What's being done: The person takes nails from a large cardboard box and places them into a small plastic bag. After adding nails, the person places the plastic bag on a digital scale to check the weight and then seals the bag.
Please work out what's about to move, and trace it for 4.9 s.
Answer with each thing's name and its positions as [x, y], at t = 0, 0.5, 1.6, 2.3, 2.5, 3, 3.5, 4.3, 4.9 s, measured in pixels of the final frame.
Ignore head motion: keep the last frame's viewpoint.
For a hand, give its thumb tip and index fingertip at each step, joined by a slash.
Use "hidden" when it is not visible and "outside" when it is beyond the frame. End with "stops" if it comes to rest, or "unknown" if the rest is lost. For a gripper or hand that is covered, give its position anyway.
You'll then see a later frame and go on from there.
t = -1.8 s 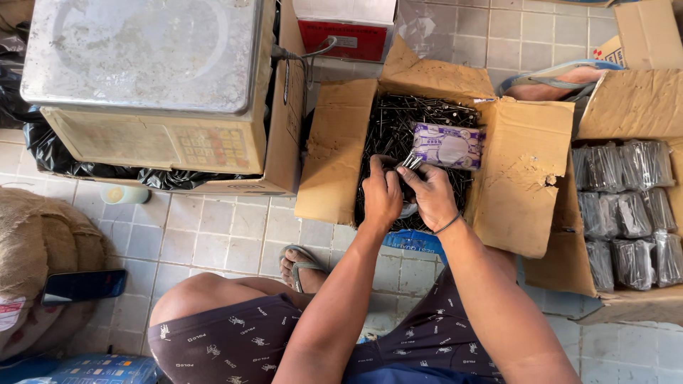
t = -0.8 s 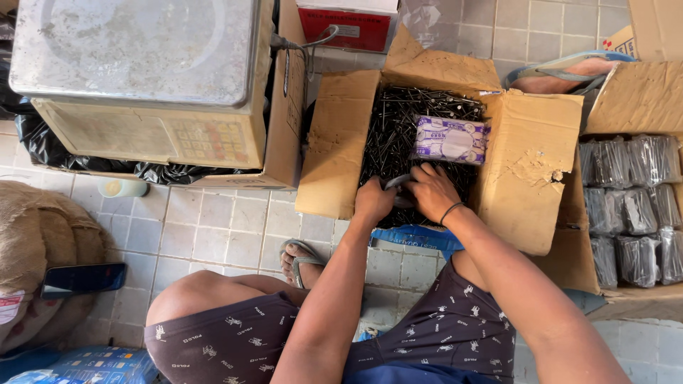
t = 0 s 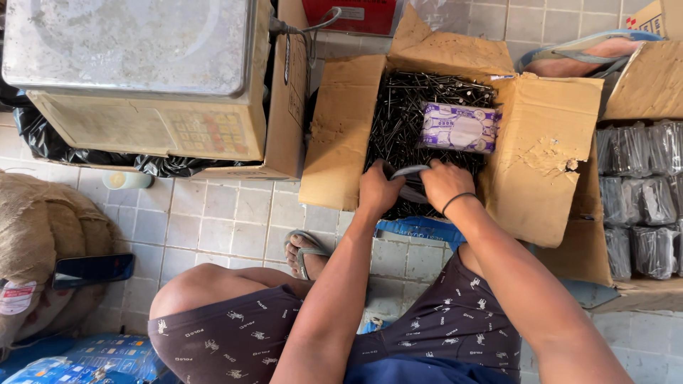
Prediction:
bunch of steel nails: hidden hidden hidden [417, 112] [423, 144] [373, 136] [372, 137] [385, 143] [374, 143]
left hand: [403, 178]/[394, 174] [403, 174]/[392, 170] [410, 174]/[399, 169] [398, 138]/[379, 134] [421, 139]/[430, 134] [372, 126]/[386, 137] [379, 137]/[375, 121] [388, 135]/[403, 138] [374, 132]/[390, 139]
right hand: [435, 192]/[429, 192] [422, 163]/[420, 158] [402, 109]/[396, 109] [432, 112]/[429, 110] [426, 158]/[418, 156] [396, 89]/[395, 75] [403, 112]/[399, 83] [404, 98]/[398, 83] [401, 94]/[401, 89]

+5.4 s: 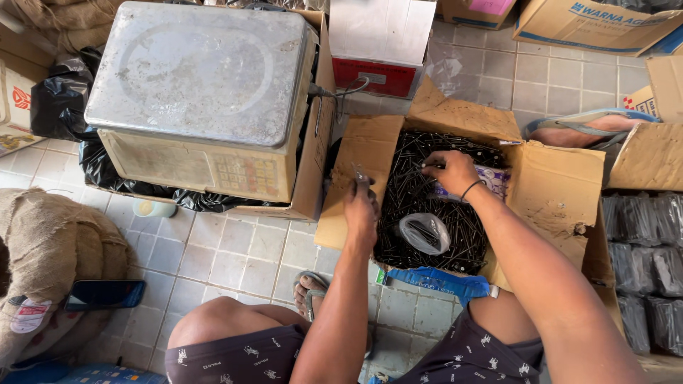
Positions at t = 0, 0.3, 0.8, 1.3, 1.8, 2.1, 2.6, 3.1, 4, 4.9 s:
bunch of steel nails: [362, 183] [375, 172] [412, 188] [416, 195] [410, 202] [400, 210] [408, 213] [406, 204] [438, 203] [429, 215]
left hand: [364, 179]/[376, 184] [385, 171]/[395, 173] [408, 180]/[420, 193] [418, 188]/[431, 208] [410, 183]/[417, 184] [389, 181]/[394, 170] [395, 183]/[415, 190] [402, 187]/[406, 195] [413, 199]/[423, 228] [414, 206]/[422, 221]
right hand: [416, 168]/[417, 163] [422, 204]/[419, 201] [401, 196]/[402, 180] [412, 182]/[403, 176] [422, 188]/[417, 162] [451, 229]/[426, 225] [437, 208]/[421, 204] [416, 206]/[417, 209] [430, 202]/[444, 189] [412, 219]/[415, 222]

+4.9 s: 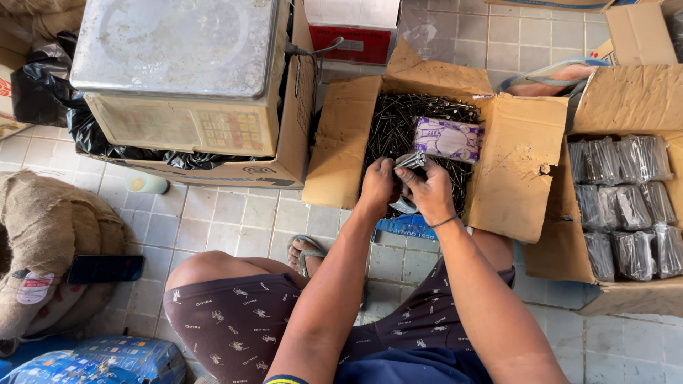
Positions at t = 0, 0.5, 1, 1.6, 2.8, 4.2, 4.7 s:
small clear plastic bag: [403, 203] [399, 195] [399, 192] [395, 191] [384, 186] [391, 185] [391, 190]
bunch of steel nails: [410, 162] [411, 186] [403, 185] hidden hidden hidden hidden
left hand: [396, 156]/[404, 170] [387, 176]/[374, 178] [400, 187]/[394, 185] [393, 184]/[390, 182] [390, 174]/[384, 177] [386, 179]/[384, 175] [395, 186]/[392, 182]
right hand: [394, 166]/[397, 170] [400, 191]/[396, 186] [401, 196]/[404, 187] [411, 194]/[417, 201] [382, 187]/[378, 185] [400, 195]/[398, 188] [397, 194]/[393, 187]

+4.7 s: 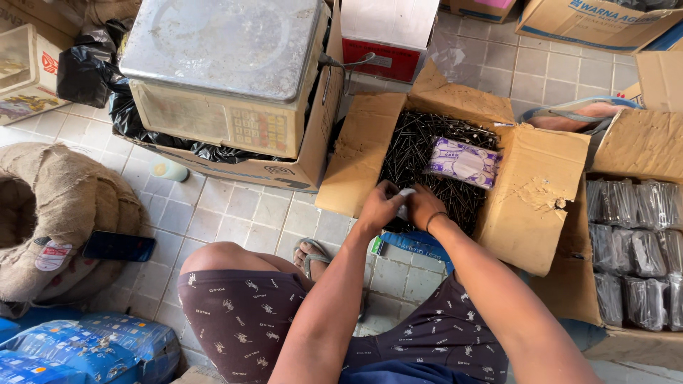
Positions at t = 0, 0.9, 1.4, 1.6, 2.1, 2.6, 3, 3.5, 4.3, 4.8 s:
small clear plastic bag: [404, 203] [412, 199] [406, 207] [411, 205] [413, 198] [411, 197] [419, 206] stops
bunch of steel nails: hidden hidden hidden hidden hidden hidden [432, 171] [451, 172] [435, 155] [427, 182]
left hand: [408, 199]/[406, 195] [408, 196]/[405, 190] [412, 203]/[411, 193] [409, 205]/[404, 191] [415, 198]/[405, 189] [405, 187]/[402, 181] [404, 175]/[398, 172] [450, 180]/[451, 179] [431, 166]/[438, 183] [406, 190]/[383, 184]
right hand: [409, 208]/[406, 200] [431, 206]/[425, 200] [418, 225]/[421, 228] [431, 218]/[431, 219] [409, 176]/[409, 165] [405, 181]/[396, 179] [437, 179]/[438, 170] [458, 181]/[457, 172] [425, 164]/[426, 157] [416, 182]/[420, 179]

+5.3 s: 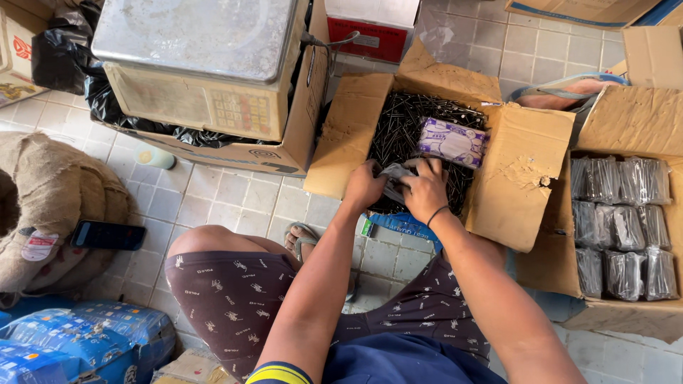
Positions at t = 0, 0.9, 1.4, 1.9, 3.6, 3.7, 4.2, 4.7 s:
small clear plastic bag: [396, 182] [351, 177] [111, 117] outside [226, 14] [296, 52] [403, 174] [411, 168]
left hand: [393, 177]/[387, 174] [354, 159]/[347, 151] [132, 22]/[143, 20] outside outside/[245, 2] [319, 2]/[311, 31] [393, 180]/[388, 176] [394, 188]/[382, 181]
right hand: [399, 186]/[399, 184] [405, 157]/[385, 164] [221, 7]/outside outside unknown

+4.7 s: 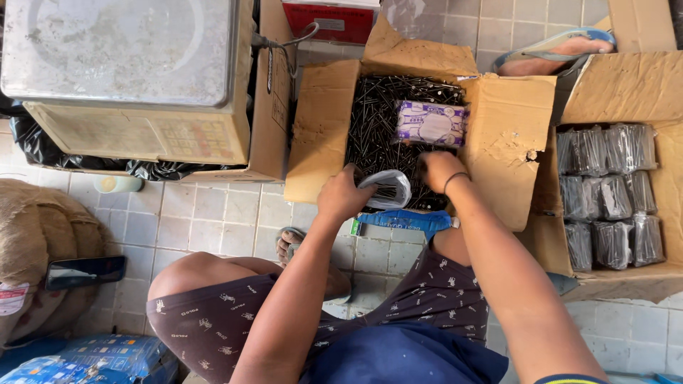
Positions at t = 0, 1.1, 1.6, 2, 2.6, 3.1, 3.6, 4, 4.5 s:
small clear plastic bag: [386, 190] [376, 200] [368, 215] stops
bunch of steel nails: hidden hidden hidden hidden [439, 160] [384, 143] [354, 142] [337, 134] [337, 140]
left hand: [374, 193]/[362, 185] [370, 186]/[360, 180] [350, 165]/[345, 162] [358, 165]/[357, 159] [366, 155]/[364, 147] [352, 127]/[366, 119] [348, 124]/[363, 135] [338, 120]/[348, 126] [329, 123]/[349, 126]
right hand: [414, 176]/[412, 167] [425, 205]/[418, 201] [426, 201]/[423, 206] [420, 197]/[422, 205] [435, 172]/[431, 153] [395, 145]/[402, 140] [375, 143]/[375, 143] [345, 148]/[350, 148] [428, 176]/[431, 181]

